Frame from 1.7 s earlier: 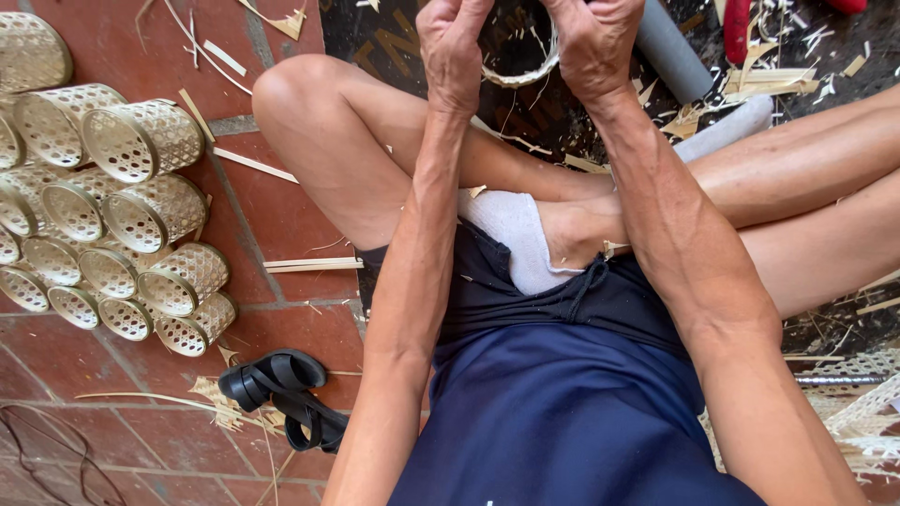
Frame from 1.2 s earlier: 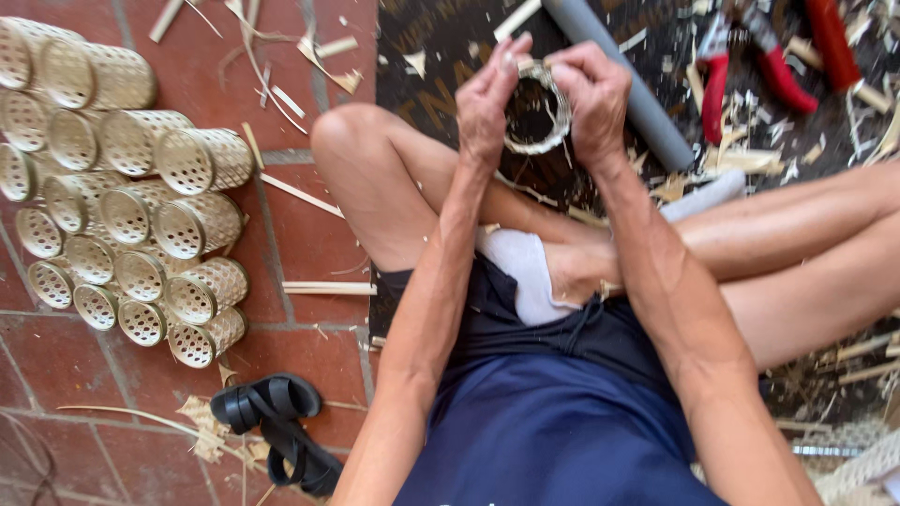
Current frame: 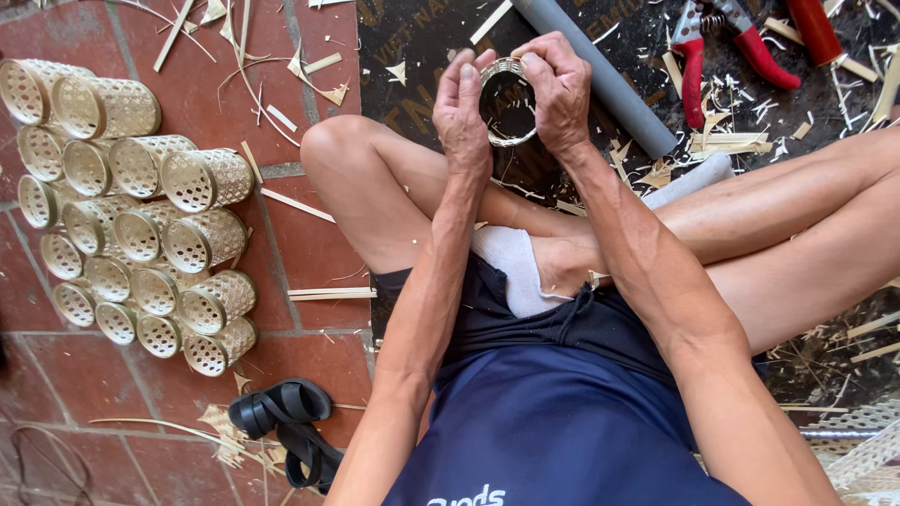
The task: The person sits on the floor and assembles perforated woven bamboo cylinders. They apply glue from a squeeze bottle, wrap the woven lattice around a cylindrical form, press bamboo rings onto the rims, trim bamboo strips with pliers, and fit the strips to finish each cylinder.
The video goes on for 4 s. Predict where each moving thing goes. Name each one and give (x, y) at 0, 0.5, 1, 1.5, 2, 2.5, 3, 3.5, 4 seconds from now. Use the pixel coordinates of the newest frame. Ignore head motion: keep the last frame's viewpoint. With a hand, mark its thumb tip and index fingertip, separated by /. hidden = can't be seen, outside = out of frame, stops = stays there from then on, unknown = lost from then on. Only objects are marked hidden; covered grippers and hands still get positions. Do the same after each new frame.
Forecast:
perforated woven bamboo cylinder: (508, 103) (517, 93) (518, 93) (487, 61) (540, 85) (534, 79) (529, 69) stops
thin bamboo ring: hidden hidden hidden hidden hidden outside (528, 101) (530, 74) (527, 74)
left hand: (467, 61)/(483, 48) (495, 112)/(480, 103) (497, 105)/(484, 103) (466, 109)/(461, 94) (501, 122)/(509, 96) (490, 105)/(506, 75) (502, 88)/(485, 66) (497, 51)/(495, 50) (495, 47)/(497, 41)
right hand: (528, 50)/(516, 53) (537, 112)/(553, 99) (539, 116)/(558, 88) (536, 97)/(532, 108) outside outside (559, 57)/(551, 41) (558, 31)/(562, 23) (553, 21)/(558, 21)

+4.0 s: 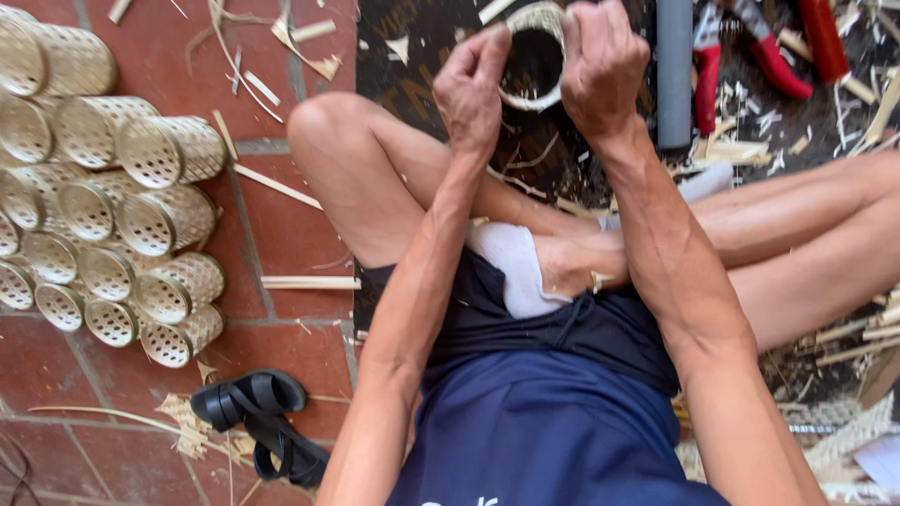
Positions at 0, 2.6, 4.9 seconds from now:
perforated woven bamboo cylinder: (533, 56) (550, 77) (548, 64)
left hand: (502, 33)/(503, 26) (506, 22)/(514, 3) (517, 65)/(501, 32)
right hand: (567, 11)/(571, 12) (599, 12)/(587, 40) (584, 48)/(594, 39)

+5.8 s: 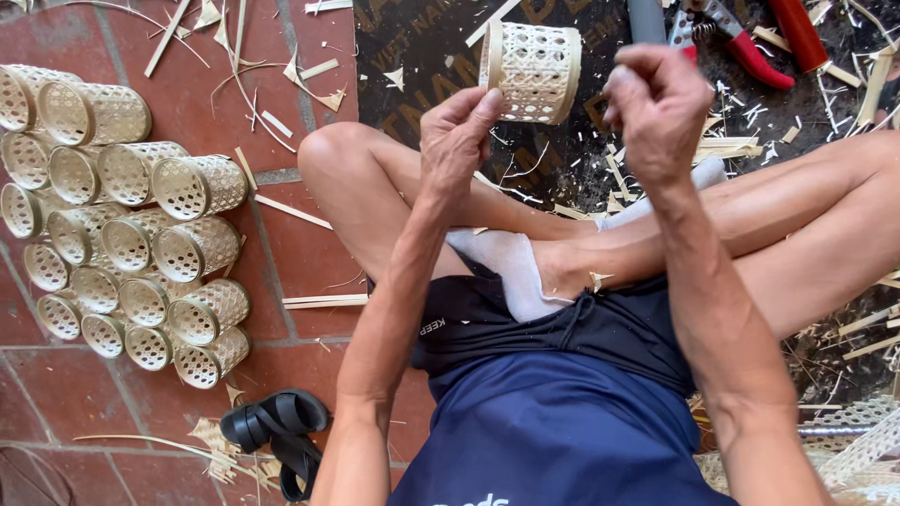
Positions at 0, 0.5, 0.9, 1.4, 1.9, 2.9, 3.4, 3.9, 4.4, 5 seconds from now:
perforated woven bamboo cylinder: (532, 73) (547, 95) (527, 78) (537, 108) (590, 134) stops
thin bamboo ring: (494, 70) (503, 91) hidden hidden hidden hidden hidden hidden hidden hidden
grey plastic pipe: (645, 22) (645, 22) (645, 22) (645, 22) (645, 22) (645, 22) (645, 22) (697, 2) (699, 111) (723, 257)
long flat bamboo strip: hidden hidden hidden hidden hidden hidden outside outside (872, 206) (771, 246)
left hand: (498, 97)/(505, 93) (496, 129)/(514, 121) (529, 145)/(531, 126) (538, 159)/(541, 152) (461, 147)/(458, 123) (261, 114)/(264, 111) (409, 70)/(406, 66) outside (652, 105)/(681, 101) (649, 277)/(675, 273)
right hand: (610, 67)/(610, 62) (585, 126)/(582, 126) (625, 110)/(620, 108) (571, 98)/(580, 101) outside (775, 175)/(776, 181) outside outside outside outside

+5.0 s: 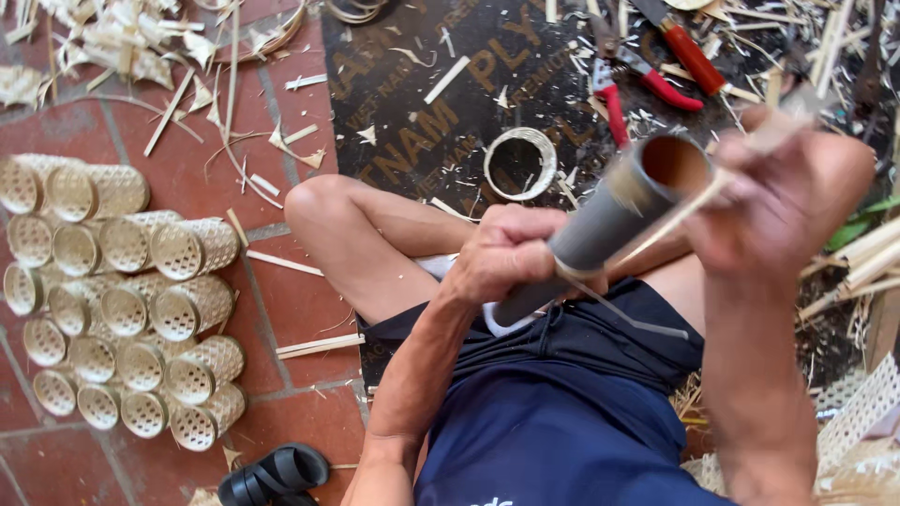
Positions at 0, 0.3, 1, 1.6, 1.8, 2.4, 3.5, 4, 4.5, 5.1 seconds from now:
grey plastic pipe: (598, 232) (595, 235) (602, 275) (594, 304) (571, 333) (394, 306) (255, 292) stops
long flat bamboo strip: (661, 229) (582, 175) (606, 268) (588, 308) (554, 339) (435, 320) (444, 246) (502, 210) (514, 189) (503, 158)
left hand: (557, 259)/(590, 260) (582, 250)/(584, 233) (582, 286)/(601, 241) (555, 293)/(588, 318) (545, 314)/(581, 348) (374, 291)/(385, 246) (426, 263)/(434, 248) (507, 233)/(506, 231) (514, 193)/(516, 187) (500, 165)/(504, 161)
right hand: (786, 141)/(748, 140) (583, 212)/(569, 189) (615, 264)/(605, 255) (602, 307)/(633, 220) (568, 333)/(596, 260) (453, 334)/(439, 295) (444, 271)/(437, 254) (845, 142)/(877, 124) unknown

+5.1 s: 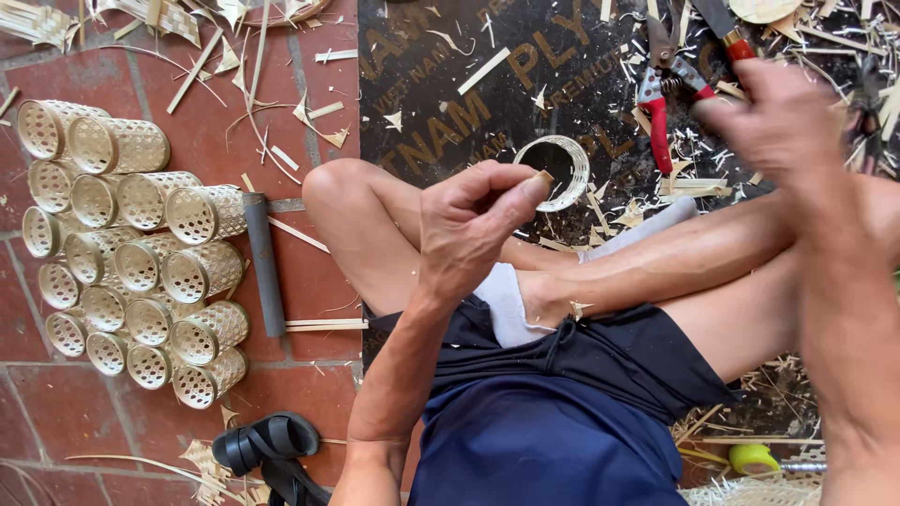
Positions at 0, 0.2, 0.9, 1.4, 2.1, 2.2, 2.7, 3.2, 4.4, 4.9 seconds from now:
perforated woven bamboo cylinder: (553, 171) (553, 171) (553, 171) (553, 171) (553, 171) (553, 171) (553, 170) (540, 144) (552, 162) (550, 165)
long flat bamboo strip: (540, 179) (539, 180) (453, 199) (485, 173) (626, 192) (638, 187) (682, 131) (702, 123) (625, 212) (549, 130)
red-handled pliers: (668, 82) (666, 84) (593, 239) (673, 91) (677, 115) stops
left hand: (535, 186)/(540, 181) (534, 188)/(536, 184) (519, 191)/(512, 178) (460, 206)/(466, 189) (433, 225)/(454, 214) (446, 188)/(460, 162) (567, 206)/(560, 211) (541, 182)/(536, 175) (461, 235)/(471, 216) (531, 229)/(542, 214)
right hand: (689, 129)/(760, 55) (648, 132)/(701, 62) (606, 244)/(595, 181) (668, 108)/(690, 72) (831, 178)/(781, 155) (813, 185)/(778, 165) (636, 178)/(640, 172) (694, 180)/(682, 164) (780, 167)/(737, 179) (564, 223)/(575, 212)

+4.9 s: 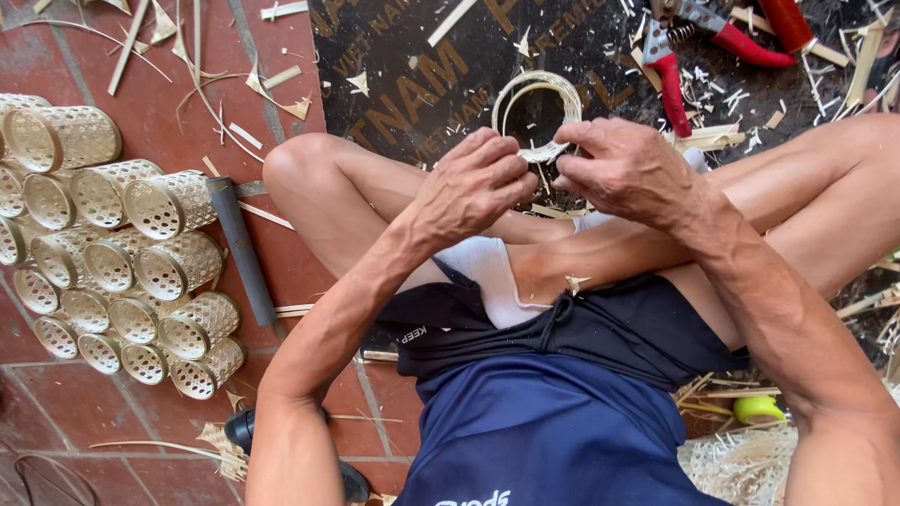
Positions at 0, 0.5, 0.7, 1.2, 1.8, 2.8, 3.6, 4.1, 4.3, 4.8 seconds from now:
perforated woven bamboo cylinder: (539, 118) (539, 115) (537, 112) (534, 117) (529, 123) (532, 128) (523, 214) (539, 225) stops
long flat bamboo strip: (536, 76) (537, 78) (537, 76) (535, 79) (526, 93) (534, 104) (531, 229) (545, 227) stops
left hand: (521, 194)/(532, 177) (531, 176)/(539, 158) (537, 152)/(538, 148) (521, 152)/(525, 152) (515, 179)/(525, 164) (518, 199)/(519, 185) (499, 301)/(502, 284) (506, 310)/(501, 297) stops
right hand: (558, 184)/(569, 171) (557, 184)/(559, 161) (558, 181)/(560, 162) (553, 182)/(558, 165) (554, 189)/(559, 171) (560, 182)/(562, 180) (559, 292)/(551, 278) (544, 290)/(550, 279) stops

